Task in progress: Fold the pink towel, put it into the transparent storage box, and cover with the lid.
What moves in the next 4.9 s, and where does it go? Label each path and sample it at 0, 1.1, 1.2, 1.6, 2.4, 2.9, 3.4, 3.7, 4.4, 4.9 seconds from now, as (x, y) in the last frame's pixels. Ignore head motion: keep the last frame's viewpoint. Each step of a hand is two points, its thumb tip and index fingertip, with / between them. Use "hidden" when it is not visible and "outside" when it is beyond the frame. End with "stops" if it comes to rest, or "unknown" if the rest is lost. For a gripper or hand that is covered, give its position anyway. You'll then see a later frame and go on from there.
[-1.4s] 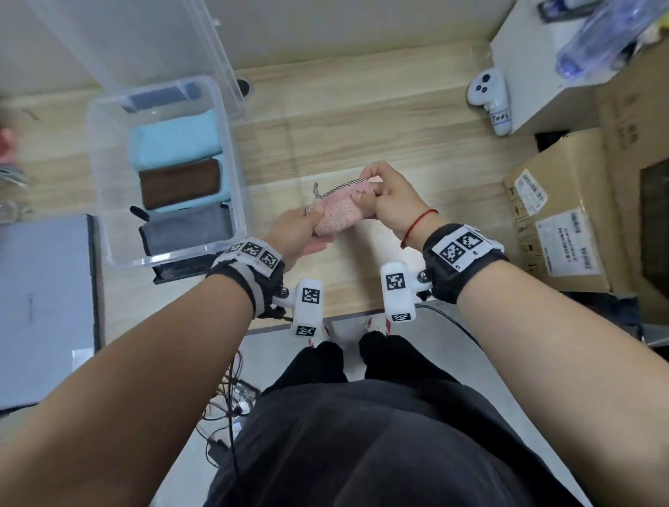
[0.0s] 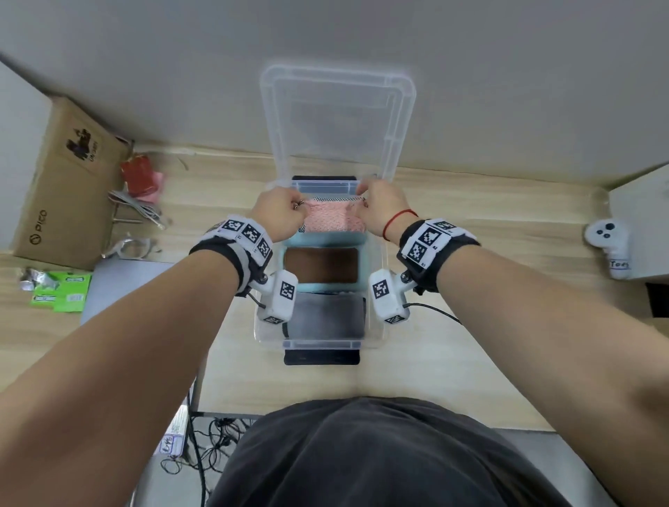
pink towel: (332, 215) (327, 220) (327, 220) (327, 220) (327, 220) (327, 220) (327, 220) (376, 231) (407, 266) (407, 266)
transparent storage box: (322, 274) (322, 274) (322, 274) (322, 274) (322, 274) (322, 274) (326, 268) (344, 269) (362, 281) (362, 283)
transparent box lid: (337, 123) (337, 123) (337, 123) (337, 122) (335, 226) (324, 262) (327, 258) (344, 263) (362, 275) (362, 275)
left hand: (305, 205)/(303, 210) (307, 206)/(315, 207) (306, 198)/(314, 199) (307, 186)/(304, 187) (272, 269)/(258, 273) (274, 337)/(253, 337) (263, 274)/(263, 236) (283, 237)/(311, 199) (383, 275)/(360, 203) (385, 275)/(361, 204)
right hand: (360, 203)/(358, 193) (358, 187)/(357, 197) (376, 171)/(381, 179) (388, 147)/(395, 133) (382, 229)/(377, 227) (379, 272)/(391, 240) (374, 235)/(395, 205) (395, 218)/(424, 194) (428, 250)/(448, 244) (406, 258)/(446, 243)

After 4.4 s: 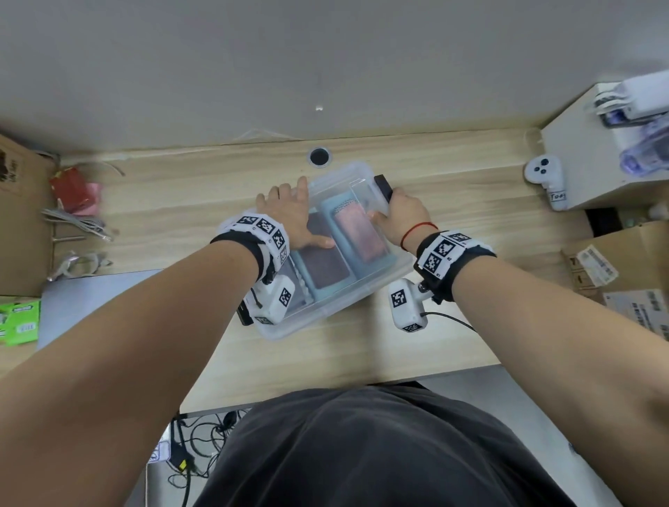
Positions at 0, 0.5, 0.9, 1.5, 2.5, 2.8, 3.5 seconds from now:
pink towel: (360, 230) (360, 230) (349, 234) (333, 240) (334, 232) (318, 222) (276, 173)
transparent storage box: (319, 254) (318, 255) (315, 257) (292, 234) (293, 235) (279, 225) (239, 175)
transparent box lid: (318, 248) (317, 248) (313, 251) (288, 228) (289, 230) (274, 219) (232, 166)
left hand: (335, 243)/(301, 177) (337, 243)/(303, 177) (322, 243)/(296, 175) (227, 251)/(209, 272) (222, 255)/(183, 207) (208, 232)/(165, 207) (198, 183)/(145, 148)
right hand: (375, 211)/(394, 202) (355, 222)/(392, 201) (323, 238)/(342, 179) (282, 231)/(318, 171) (296, 235)/(319, 167) (325, 203)/(354, 167) (283, 162)/(304, 128)

